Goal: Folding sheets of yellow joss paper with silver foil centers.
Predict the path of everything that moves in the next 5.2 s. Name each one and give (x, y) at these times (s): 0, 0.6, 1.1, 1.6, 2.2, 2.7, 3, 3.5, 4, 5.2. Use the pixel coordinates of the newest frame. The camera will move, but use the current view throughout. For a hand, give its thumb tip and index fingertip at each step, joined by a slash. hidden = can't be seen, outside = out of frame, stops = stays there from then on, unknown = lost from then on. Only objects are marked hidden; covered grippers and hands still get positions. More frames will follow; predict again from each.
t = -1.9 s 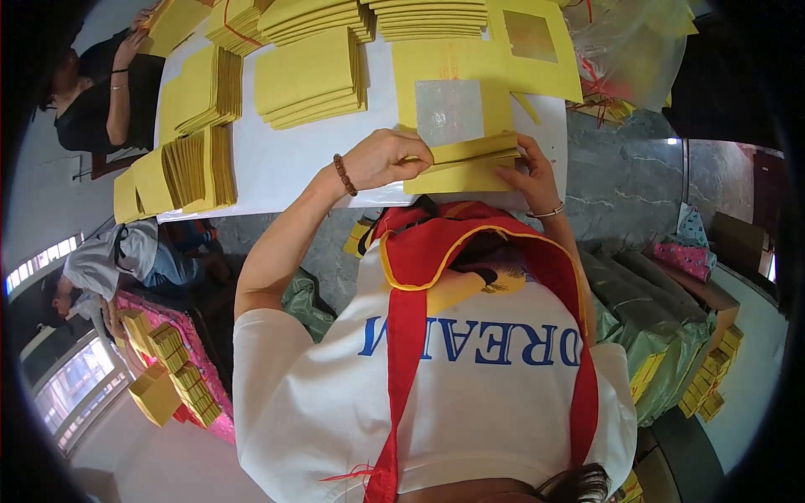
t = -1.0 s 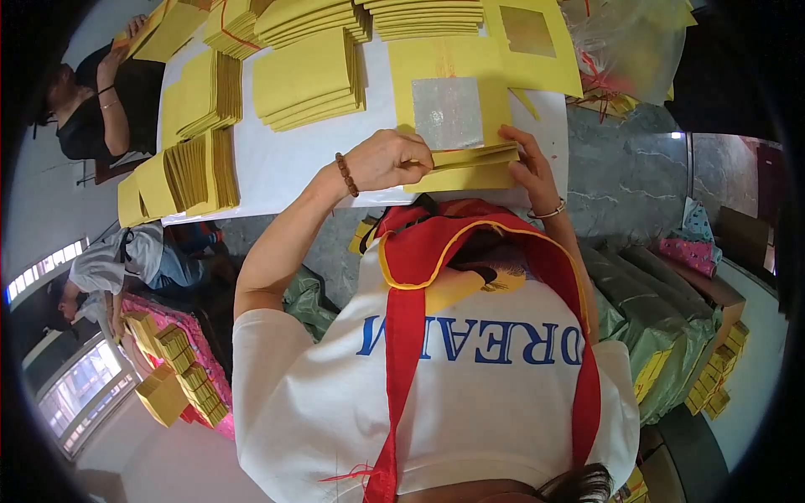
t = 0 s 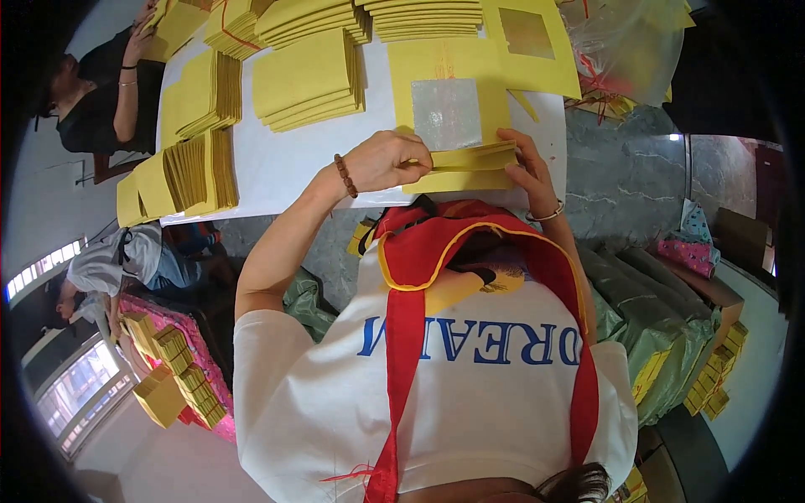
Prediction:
left hand: (419, 172)/(424, 169) (417, 168)/(419, 163) (426, 175)/(462, 158) (429, 195)/(454, 163) (421, 158)/(435, 145) (430, 194)/(452, 162) (429, 196)/(454, 161) (424, 192)/(451, 164) (428, 190)/(449, 166) (419, 140)/(423, 137)
right hand: (505, 170)/(501, 134) (497, 173)/(501, 130) (495, 146)/(498, 133) (494, 145)/(497, 132) (498, 148)/(499, 131) (498, 145)/(499, 130) (498, 144)/(499, 129) (498, 143)/(499, 129) (498, 144)/(499, 129) (512, 140)/(520, 118)

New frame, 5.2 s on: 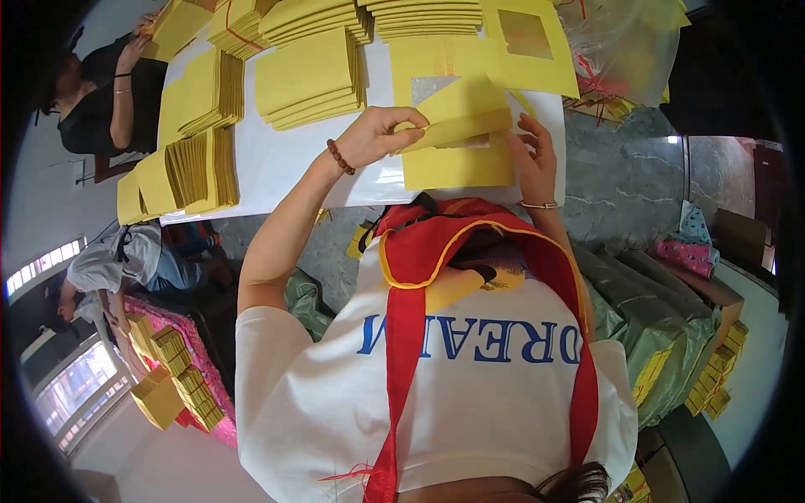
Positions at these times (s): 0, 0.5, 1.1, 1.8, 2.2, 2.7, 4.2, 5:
first bunch of yellow joss paper: (459, 118) (458, 119) (461, 123) (460, 124) (460, 123) (456, 111) (453, 147) (454, 127)
left hand: (419, 137)/(423, 135) (414, 127)/(419, 133) (435, 180)/(431, 143) (435, 175)/(432, 143) (433, 171)/(431, 145) (420, 148)/(420, 138) (408, 174)/(413, 159) (405, 143)/(400, 152)
right hand: (511, 138)/(518, 116) (513, 128)/(510, 106) (518, 118)/(508, 103) (516, 115)/(511, 105) (516, 116)/(509, 106) (506, 139)/(528, 95) (500, 180)/(497, 164) (497, 136)/(505, 116)

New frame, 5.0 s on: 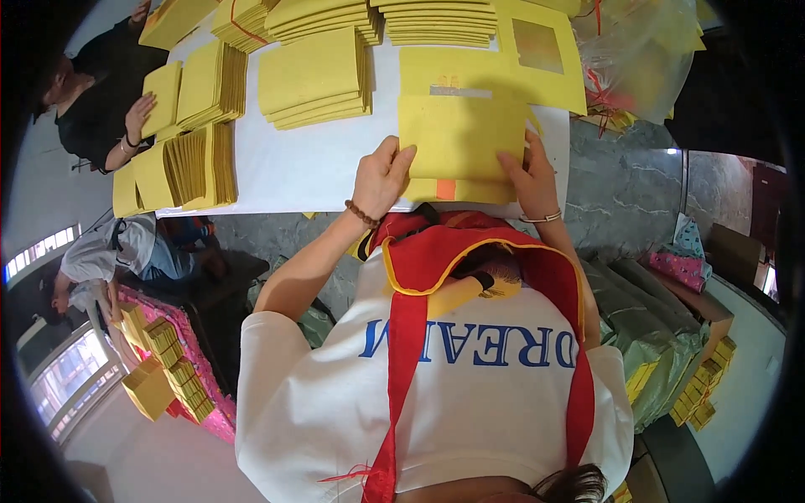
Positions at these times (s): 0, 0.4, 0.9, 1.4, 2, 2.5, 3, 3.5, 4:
first bunch of yellow joss paper: (460, 138) (458, 138) (460, 135) (460, 136) (458, 140) (460, 131) (297, 54) (302, 70) (315, 81)
left hand: (409, 151)/(404, 160) (408, 150)/(408, 160) (408, 129)/(399, 110) (475, 163)/(475, 125) (467, 179)/(477, 140) (451, 156)/(472, 128) (269, 81)/(281, 51) (296, 92)/(305, 64) (335, 121)/(324, 78)
right hand: (503, 151)/(512, 130) (496, 158)/(497, 139) (494, 157)/(497, 139) (491, 162)/(498, 142) (471, 209)/(470, 171) (525, 168)/(548, 139) (468, 184)/(468, 158) (466, 180)/(466, 160) (480, 186)/(489, 153)

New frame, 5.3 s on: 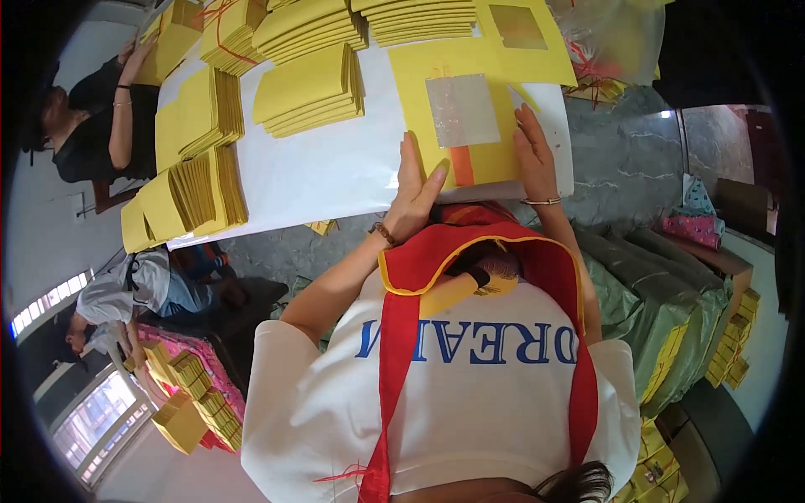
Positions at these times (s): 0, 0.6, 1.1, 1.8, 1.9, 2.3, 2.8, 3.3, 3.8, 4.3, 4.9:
stack of unfolded foil-centered joss paper: (458, 113) (456, 115) (451, 75) stops
left hand: (439, 170)/(407, 137) (419, 139)/(402, 123) (415, 151)/(386, 120) (445, 175)/(445, 168) (445, 173)/(444, 168) (436, 154)/(434, 152) (434, 154)/(431, 153) (434, 154)/(433, 154) (430, 141)/(431, 141) (446, 168)/(450, 159) (438, 161)/(438, 158)
right hand: (515, 133)/(522, 108) (505, 123)/(507, 107) (526, 142)/(525, 114) (533, 143)/(509, 135) (533, 143)/(509, 135) (509, 159)/(506, 139) (506, 159)/(506, 136) (508, 161)/(508, 137) (499, 166)/(514, 126) stops

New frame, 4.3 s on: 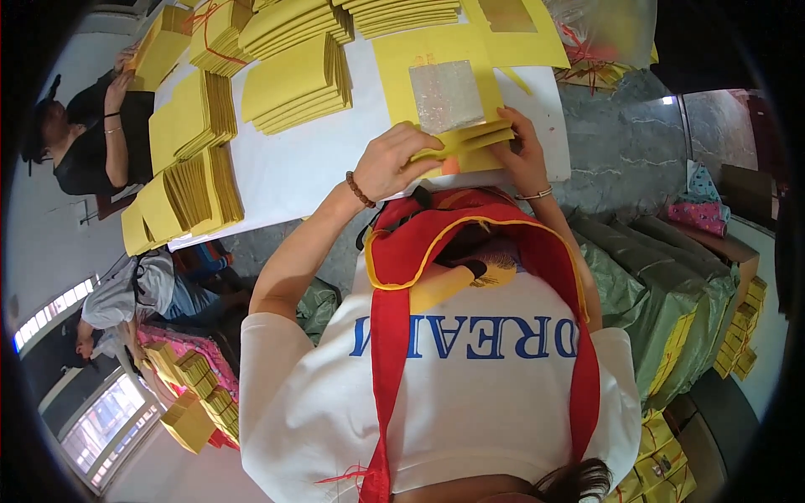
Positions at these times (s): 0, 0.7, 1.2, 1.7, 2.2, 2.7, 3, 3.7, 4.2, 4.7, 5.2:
second bunch of yellow joss paper: (452, 113) (458, 121) (450, 110) (451, 132) (441, 117) (440, 116) (440, 113) (440, 118) (438, 109) (282, 70) (293, 80)
left hand: (433, 155)/(437, 145) (426, 149)/(426, 146) (425, 185)/(423, 122) (403, 167)/(423, 149) (405, 134)/(400, 131) (402, 126)/(395, 124) (441, 131)/(437, 95) (454, 158)/(457, 118) (439, 143)/(450, 112) (263, 98)/(279, 66) (282, 116)/(296, 83)
right hand: (489, 144)/(499, 111) (490, 146)/(500, 108) (494, 141)/(498, 114) (502, 151)/(500, 131) (486, 137)/(491, 111) (479, 129)/(486, 105) (479, 129)/(486, 105) (463, 195)/(457, 154) (526, 131)/(518, 109) (518, 129)/(508, 117) (508, 131)/(502, 121)

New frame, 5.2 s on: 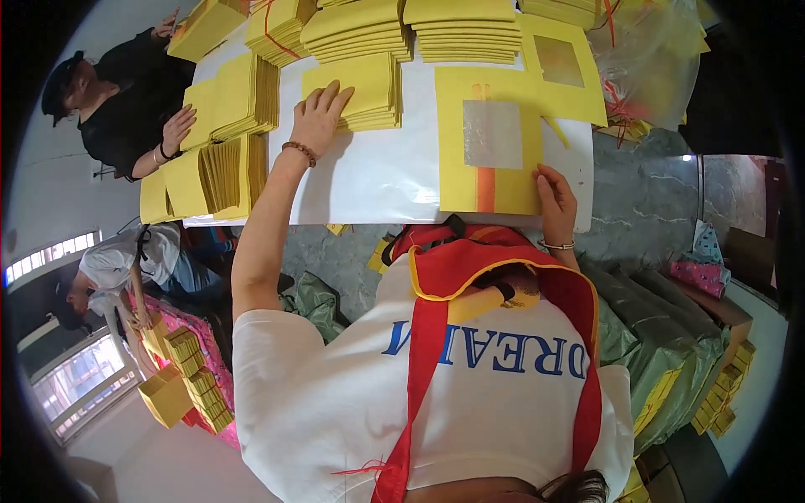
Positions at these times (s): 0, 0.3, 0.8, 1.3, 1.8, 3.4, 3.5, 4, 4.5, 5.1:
left hand: (328, 119)/(348, 88) (329, 118)/(351, 76) (467, 209)/(481, 186) (470, 195)/(470, 191) (466, 189)/(467, 189) (468, 179)/(468, 184) (467, 177)/(468, 183) (464, 183)/(467, 186) (464, 186)/(466, 188) (476, 209)/(475, 194)
right hand: (542, 179)/(538, 168) (533, 187)/(534, 173) (527, 187)/(528, 174) (546, 178)/(527, 175) (553, 183)/(529, 173) (525, 200)/(528, 170) stops

